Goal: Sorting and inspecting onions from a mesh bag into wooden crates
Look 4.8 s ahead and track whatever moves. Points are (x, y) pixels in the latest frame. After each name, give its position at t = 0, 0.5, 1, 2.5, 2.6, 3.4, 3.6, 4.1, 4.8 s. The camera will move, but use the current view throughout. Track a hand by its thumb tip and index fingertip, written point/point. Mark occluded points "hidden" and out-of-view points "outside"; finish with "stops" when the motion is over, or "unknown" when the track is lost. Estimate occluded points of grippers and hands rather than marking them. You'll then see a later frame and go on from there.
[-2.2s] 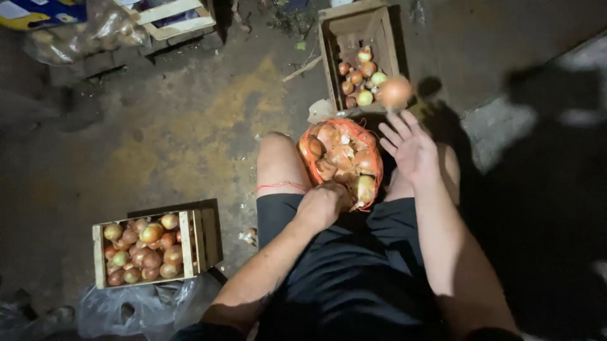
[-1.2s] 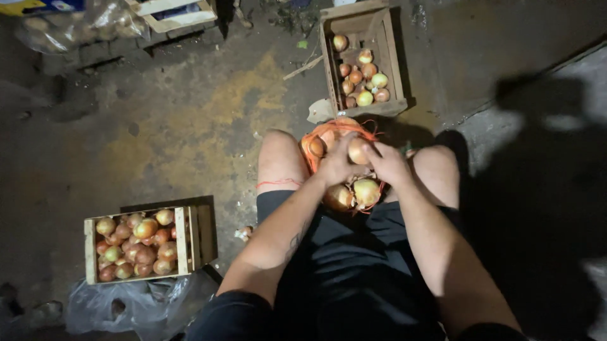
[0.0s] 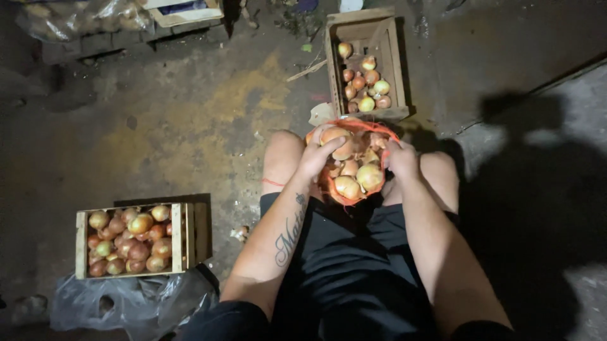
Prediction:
orange mesh bag of onions: (353, 161) (356, 151) (350, 147) stops
large orange onion: (336, 143) (344, 140) (367, 157) (355, 159) (356, 159) (351, 153) (351, 153) (360, 164) (361, 166)
left hand: (342, 134)/(334, 124) (341, 117)/(345, 122) (357, 133)/(363, 129) (365, 166)/(354, 144) (365, 170)/(355, 146) (360, 162)/(346, 140) (360, 161)/(346, 140) (348, 153)/(353, 151) (347, 163)/(354, 152)
right hand: (391, 141)/(384, 153) (400, 138)/(404, 138) (360, 168)/(376, 146) (363, 169)/(365, 149) (365, 170)/(365, 149) (359, 166)/(368, 163) (363, 163)/(371, 158) (356, 177)/(364, 150) (352, 180)/(361, 149)

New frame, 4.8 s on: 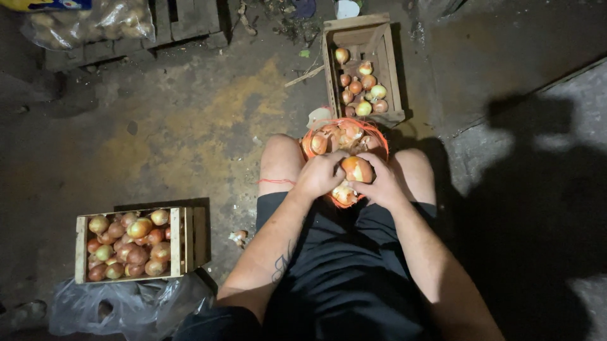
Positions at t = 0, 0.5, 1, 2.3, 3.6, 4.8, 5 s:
left hand: (343, 168)/(350, 157) (333, 151)/(334, 149) (353, 162)/(354, 150) (350, 163)/(351, 155) (351, 156)/(351, 149) (355, 190)/(355, 152) (353, 190)/(355, 154)
right hand: (348, 184)/(357, 154) (356, 181)/(361, 152) (358, 177)/(367, 145) (354, 183)/(363, 147) (368, 161)/(370, 146) (360, 183)/(364, 154) (360, 184)/(361, 157)

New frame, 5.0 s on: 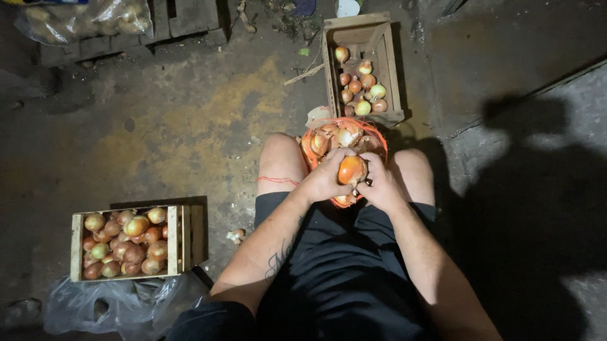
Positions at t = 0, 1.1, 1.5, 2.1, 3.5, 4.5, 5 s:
left hand: (352, 190)/(354, 154) (353, 184)/(351, 153) (354, 181)/(348, 149) (354, 172)/(353, 163) (348, 172)/(349, 164) (349, 164)/(356, 156) (347, 160)/(357, 159)
right hand: (359, 184)/(360, 157) (370, 168)/(369, 159) (370, 163)/(371, 160) (351, 185)/(368, 151) (352, 192)/(358, 158) (361, 165)/(360, 151) (374, 157)/(367, 151)

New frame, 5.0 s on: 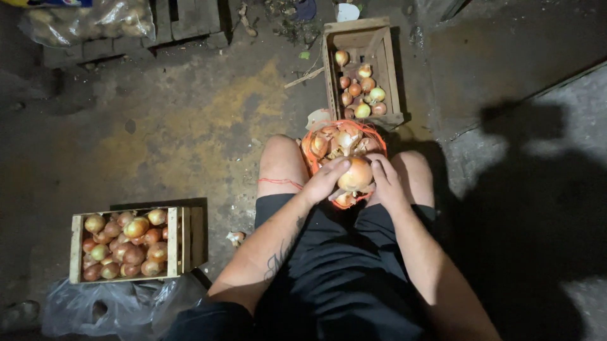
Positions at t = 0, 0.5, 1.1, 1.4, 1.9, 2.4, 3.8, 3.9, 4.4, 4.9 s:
large orange onion: (355, 174) (400, 148) (375, 105) stops
orange-brown onion: hidden hidden hidden (349, 169) (357, 169) (362, 171) (351, 172) (347, 179) (325, 171) (381, 86)
left hand: (347, 161)/(356, 160) (356, 183)/(352, 189) (336, 167)/(327, 136) (323, 165)/(323, 134) (347, 151)/(346, 154) (360, 185)/(363, 150) (346, 160)/(348, 159) (349, 165)/(354, 166) (322, 156)/(326, 150) (353, 200)/(351, 190)
right hand: (374, 159)/(366, 153) (419, 135)/(402, 142) (345, 174)/(343, 166) (353, 169)/(351, 163) (340, 178)/(353, 153) (373, 152)/(364, 167) (372, 154)/(364, 159) (362, 157)/(357, 166) (341, 169)/(340, 149) (391, 111)/(393, 111)

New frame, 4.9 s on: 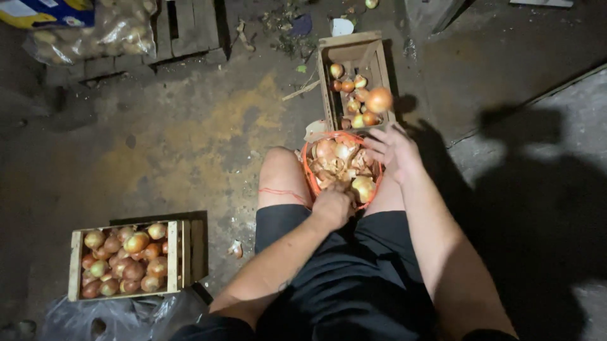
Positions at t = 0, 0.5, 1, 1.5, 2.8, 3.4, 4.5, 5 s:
orange-brown onion: (379, 100) (344, 109) stops
large pale yellow onion: (363, 189) (360, 195) (357, 201) (361, 202) (341, 194) (345, 188) (386, 177) (371, 180)
left hand: (354, 211)/(352, 200) (349, 205)/(350, 197) (349, 176)/(342, 175) (353, 170)/(354, 173) (338, 163)/(344, 164) (348, 187)/(344, 157) (350, 177)/(347, 173) (345, 178)/(341, 175)
right hand: (389, 123)/(391, 123) (350, 179)/(345, 174) (347, 178)/(346, 164) (358, 166)/(349, 164) (353, 169)/(352, 170) (347, 184)/(351, 160) (359, 177)/(376, 157) (356, 180)/(372, 155)

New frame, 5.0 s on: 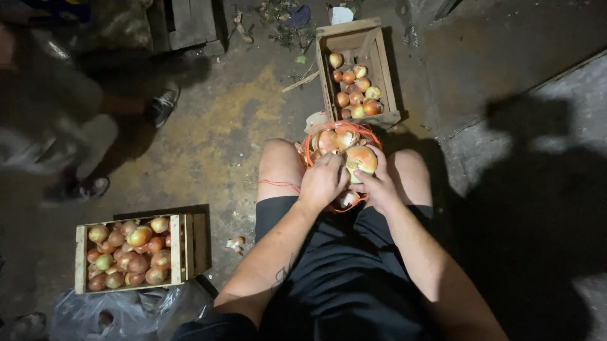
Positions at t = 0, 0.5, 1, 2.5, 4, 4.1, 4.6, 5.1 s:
large pale yellow onion: (360, 163) (363, 162) (362, 163) (344, 167) (352, 168) (354, 166) (353, 174) (351, 174)
left hand: (345, 169)/(341, 166) (332, 165)/(328, 163) (346, 166)/(341, 168) (354, 184)/(343, 152) (353, 186)/(344, 149) (354, 181)/(346, 149) (348, 180)/(343, 165) (333, 164)/(328, 162)
right hand: (356, 170)/(372, 145) (363, 166)/(376, 144) (359, 169)/(375, 148) (357, 167)/(358, 165) (365, 166)/(364, 146) (364, 167)/(364, 145) (354, 165)/(352, 148) (346, 184)/(352, 154)

